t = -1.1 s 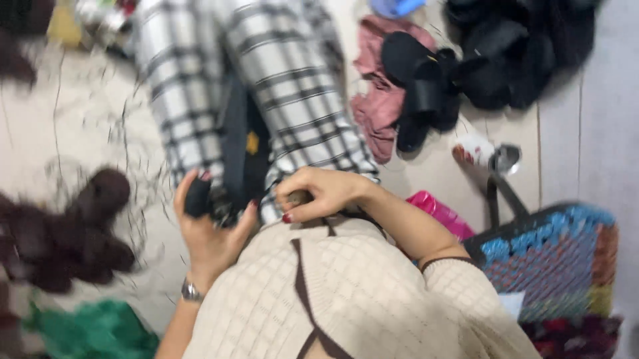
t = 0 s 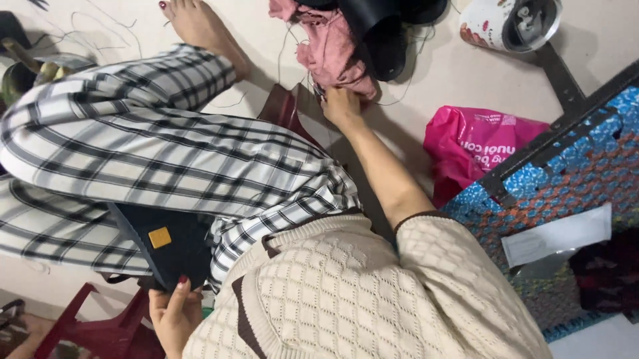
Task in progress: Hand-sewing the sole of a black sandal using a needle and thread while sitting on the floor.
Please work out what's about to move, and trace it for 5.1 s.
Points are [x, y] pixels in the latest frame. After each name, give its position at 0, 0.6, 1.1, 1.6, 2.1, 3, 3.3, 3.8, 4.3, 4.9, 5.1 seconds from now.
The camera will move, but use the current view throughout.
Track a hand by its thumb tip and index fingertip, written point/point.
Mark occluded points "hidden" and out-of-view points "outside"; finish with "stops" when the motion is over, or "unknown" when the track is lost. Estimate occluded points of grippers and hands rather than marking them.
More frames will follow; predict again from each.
black sandal with orange sole sticker: [168, 239] [182, 254] [191, 263] [182, 265] [174, 264] [176, 253] [176, 254] [163, 251] [155, 230] [147, 231] [149, 233]
pink cloth: [329, 48] [329, 48] [329, 48] [329, 48] [329, 48] [329, 48] [329, 48] [330, 62] [441, 52] [359, 74] [363, 79]
wooden-handled sewing awl: [321, 95] outside [335, 9] [367, 17] [377, 47] [396, 100] stops
black slide sandal: [377, 35] [377, 35] [377, 35] [359, 6] outside outside stops
right hand: [327, 102]/[330, 95] [321, 15]/outside outside [352, 29]/outside outside [321, 100]/[323, 102] [323, 116]/[324, 107] [353, 115]/[359, 108] [520, 105]/[486, 32] [340, 91]/[340, 54] [351, 92]/[359, 79]

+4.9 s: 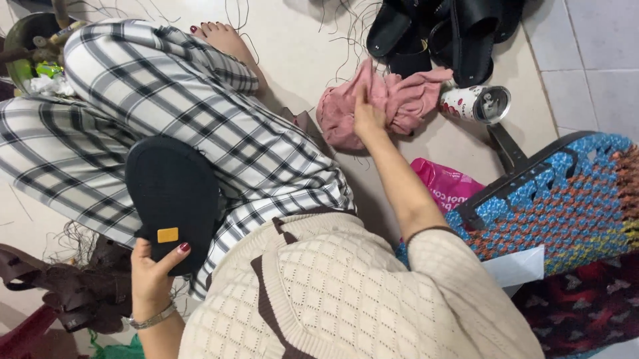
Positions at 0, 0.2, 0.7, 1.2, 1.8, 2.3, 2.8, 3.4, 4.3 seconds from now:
black sandal with orange sole sticker: [172, 202] [172, 205] [208, 204] [187, 201] [2, 320] [2, 320] [2, 320] [2, 320] [104, 248]
pink cloth: [379, 105] [380, 110] outside hidden hidden hidden hidden hidden hidden
red thread snips: hidden hidden hidden [259, 145] [301, 162] [156, 168] [132, 171] [172, 232] [184, 242]
left hand: [182, 253]/[165, 236] [182, 258]/[166, 239] [211, 246]/[200, 225] [227, 226]/[214, 207] [171, 187]/[151, 174] [139, 120]/[111, 107] [130, 141]/[76, 102] [143, 253]/[136, 248] [213, 254]/[202, 252]
right hand: [358, 117]/[364, 86] [366, 120]/[374, 111] [381, 57]/[377, 39] [252, 157]/[221, 97] [300, 122]/[290, 116] [203, 143]/[174, 125] [179, 141]/[176, 135] [223, 203]/[203, 188] [222, 205]/[185, 205]

